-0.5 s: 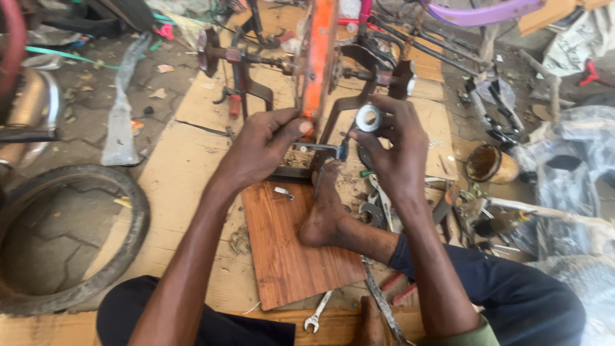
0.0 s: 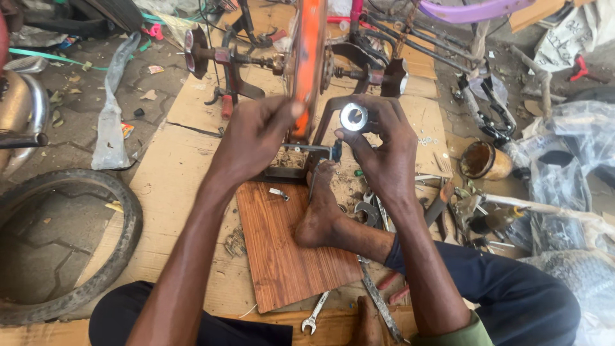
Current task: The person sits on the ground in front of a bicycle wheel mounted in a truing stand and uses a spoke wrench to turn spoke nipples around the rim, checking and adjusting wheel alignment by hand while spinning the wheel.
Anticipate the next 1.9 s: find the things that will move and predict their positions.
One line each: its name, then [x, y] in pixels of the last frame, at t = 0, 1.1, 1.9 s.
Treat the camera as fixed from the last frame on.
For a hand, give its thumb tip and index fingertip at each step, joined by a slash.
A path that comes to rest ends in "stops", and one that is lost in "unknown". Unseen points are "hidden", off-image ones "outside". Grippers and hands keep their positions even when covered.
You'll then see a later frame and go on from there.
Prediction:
left hand: [301, 103]/[301, 118] [306, 2]/[305, 5] [275, 16]/[295, 27]
right hand: [339, 132]/[354, 99] [311, 48]/[305, 25] [292, 40]/[296, 23]

